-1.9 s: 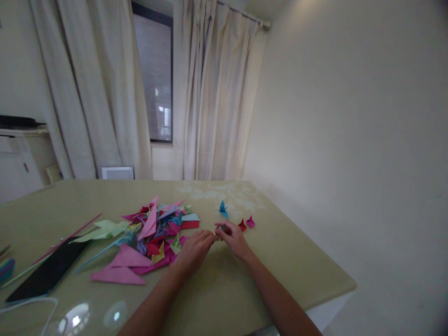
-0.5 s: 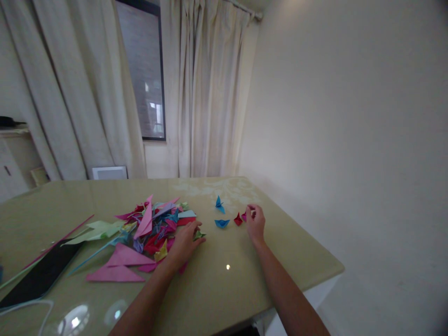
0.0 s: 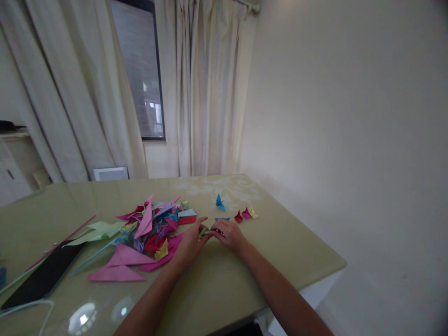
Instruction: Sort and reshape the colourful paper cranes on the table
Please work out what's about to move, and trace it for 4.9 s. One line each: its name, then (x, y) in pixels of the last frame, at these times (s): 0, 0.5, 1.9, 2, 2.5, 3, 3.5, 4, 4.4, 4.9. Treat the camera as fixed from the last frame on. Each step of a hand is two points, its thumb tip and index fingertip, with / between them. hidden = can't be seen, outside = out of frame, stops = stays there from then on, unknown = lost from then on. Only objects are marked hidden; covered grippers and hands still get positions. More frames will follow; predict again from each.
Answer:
light green paper crane: (204, 231) (205, 226) (226, 223) stops
lavender paper crane: hidden hidden (187, 214) (188, 214) (195, 212) (206, 222) (211, 222) (231, 201) stops
small pink paper crane: hidden hidden hidden hidden hidden hidden hidden (188, 225) (196, 220) (205, 227)
left hand: (210, 233)/(208, 219) (207, 228)/(206, 216) (180, 215)/(182, 213) (183, 214)/(184, 213) (193, 215)/(192, 216) (203, 223)/(203, 226) (202, 224)/(205, 222) (181, 226)/(185, 226) (191, 221)/(195, 221) (196, 222)/(201, 218)
right hand: (209, 232)/(210, 233) (215, 224)/(212, 224) (244, 206)/(245, 205) (242, 208)/(242, 207) (224, 214)/(224, 207) (216, 223)/(215, 217) (217, 220)/(215, 221) (235, 199)/(234, 201) (218, 211)/(216, 208) (208, 228)/(207, 224)

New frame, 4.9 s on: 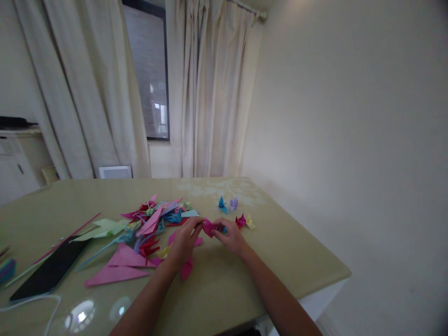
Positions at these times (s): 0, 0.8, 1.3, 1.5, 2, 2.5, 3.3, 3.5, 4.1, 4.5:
small pink paper crane: (209, 228) (243, 206) stops
blue paper crane: hidden hidden hidden (181, 217) (206, 225) (205, 218) (214, 207) stops
large magenta origami piece: (188, 261) (188, 261) (188, 261) (188, 261) (188, 261) (188, 261) (198, 243) (200, 234) (217, 184) (216, 192)
left hand: (199, 223)/(204, 219) (179, 225)/(182, 215) (179, 225)/(179, 215) (180, 223)/(180, 214) (201, 224)/(204, 223) (194, 219)/(194, 211) (195, 226)/(194, 228) (195, 219)/(194, 221) (182, 229)/(182, 224) (180, 226)/(183, 228)
right hand: (211, 229)/(210, 225) (236, 206)/(237, 201) (201, 237)/(197, 230) (199, 238)/(196, 232) (209, 225)/(206, 217) (208, 217)/(209, 210) (199, 227)/(201, 217) (198, 228)/(201, 224) (224, 176)/(224, 178) (214, 214)/(214, 210)

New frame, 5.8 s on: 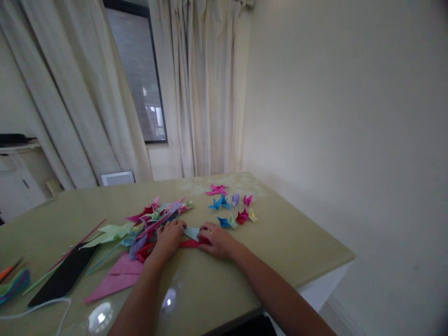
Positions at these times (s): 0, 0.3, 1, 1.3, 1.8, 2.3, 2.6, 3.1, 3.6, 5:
light blue paper triangle: (192, 233) (195, 235) (197, 214) (191, 212) (202, 223) (202, 214) (203, 215) hidden hidden (205, 219)
red paper triangle: (190, 244) (192, 245) (200, 243) (200, 241) (208, 227) (214, 220) (212, 221) (210, 223) (206, 219) (210, 218)
left hand: (180, 229)/(186, 228) (186, 233)/(193, 229) (188, 220)/(191, 216) (190, 218)/(187, 211) (197, 228)/(203, 229) (206, 219)/(210, 230) (205, 219)/(208, 235) (215, 227)/(215, 239) (212, 222)/(214, 233) (159, 214)/(162, 214)
right hand: (198, 249)/(196, 241) (198, 253)/(196, 238) (201, 235)/(201, 212) (198, 252)/(198, 231) (205, 232)/(203, 225) (212, 216)/(214, 210) (211, 216)/(215, 210) (211, 216)/(212, 214) (210, 217)/(214, 220) (214, 212)/(217, 221)

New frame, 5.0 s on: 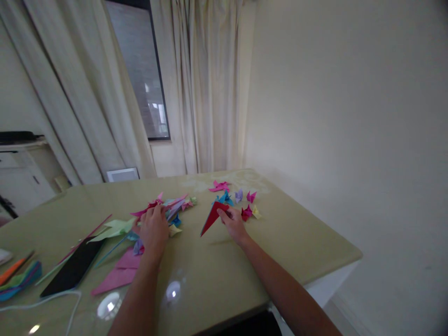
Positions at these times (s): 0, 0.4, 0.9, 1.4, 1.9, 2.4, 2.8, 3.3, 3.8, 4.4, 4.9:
pink paper triangle: (143, 224) (197, 213) (202, 217) (207, 209) (207, 217) (207, 226) (204, 229) (204, 229) (209, 226) hidden hidden
lavender paper triangle: (176, 206) (176, 206) (176, 206) (176, 206) (176, 206) (176, 206) (176, 206) (176, 202) (198, 189) (199, 198) (209, 209)
pink paper triangle: hidden hidden hidden hidden hidden hidden hidden (181, 198) (204, 189) (204, 197) (208, 215)
left hand: (163, 210)/(165, 210) (201, 213)/(193, 203) (206, 212)/(209, 211) (213, 215)/(215, 220) (213, 216)/(216, 226) (193, 211)/(197, 219) (175, 218)/(171, 218) (174, 213)/(174, 212) (193, 209)/(191, 205) (190, 209)/(188, 209) (202, 215)/(201, 215)
right hand: (217, 209)/(220, 217) (219, 207)/(218, 212) (213, 213)/(211, 216) (213, 212)/(215, 219) (213, 213)/(214, 219) (218, 208)/(219, 218) (215, 211)/(217, 221) (215, 211)/(214, 219) (216, 210)/(218, 221) (219, 207)/(216, 210) (221, 207)/(217, 209)

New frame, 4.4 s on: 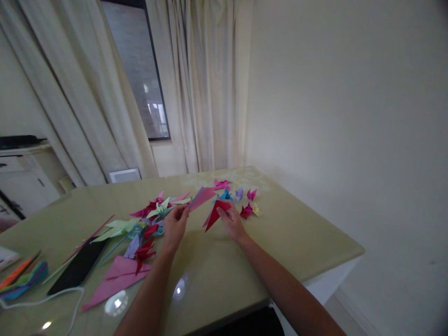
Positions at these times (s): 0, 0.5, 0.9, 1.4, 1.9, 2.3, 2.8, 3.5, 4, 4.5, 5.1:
red paper triangle: (216, 212) (218, 212) (218, 212) (216, 214) (215, 215) (215, 217) (214, 217) (222, 203) (220, 206) hidden hidden
lavender paper triangle: (198, 197) (208, 208) (204, 207) (203, 213) (203, 210) (202, 211) (194, 203) (215, 211) stops
pink paper triangle: (204, 196) (208, 214) (209, 209) (208, 215) (208, 214) (207, 214) (203, 219) (214, 225) stops
left hand: (190, 208)/(189, 208) (202, 213)/(201, 214) (201, 211)/(198, 212) (202, 211)/(200, 215) (202, 210)/(199, 215) (201, 210)/(200, 213) (190, 206)/(190, 210) (208, 216)/(209, 220) (213, 220)/(207, 207) unknown
right hand: (219, 206)/(217, 208) (221, 205)/(217, 208) (220, 207)/(215, 206) (217, 210)/(212, 211) (217, 211)/(211, 209) (216, 212)/(210, 209) (217, 211)/(212, 211) (214, 210)/(218, 221) (211, 214)/(213, 220) (215, 209)/(212, 210) (218, 207)/(214, 204)

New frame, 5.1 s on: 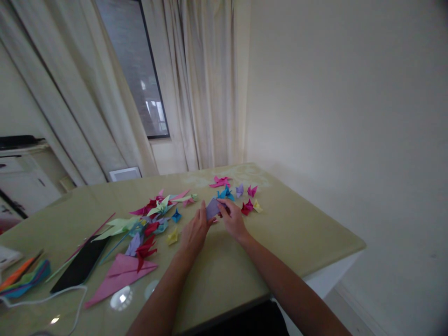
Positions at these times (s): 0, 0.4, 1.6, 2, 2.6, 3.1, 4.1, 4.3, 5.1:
lavender paper triangle: (212, 209) (213, 210) (232, 198) (235, 195) (224, 204) (226, 206) hidden hidden hidden
pink paper triangle: (214, 222) (214, 222) (206, 218) (203, 207) (213, 206) (216, 211) (213, 208) (210, 209) (213, 212)
left hand: (212, 218)/(204, 202) (213, 218)/(208, 207) (201, 223)/(200, 223) (205, 212)/(198, 203) (209, 213)/(211, 214) (215, 218)/(212, 211) (210, 216)/(204, 202) (210, 216)/(202, 207) (214, 217)/(209, 217)
right hand: (218, 204)/(214, 201) (217, 204)/(215, 201) (234, 192)/(235, 205) (239, 191)/(238, 201) (218, 204)/(221, 212) (216, 208)/(217, 214) (220, 204)/(215, 198) (218, 206)/(213, 201) (218, 206)/(215, 213)

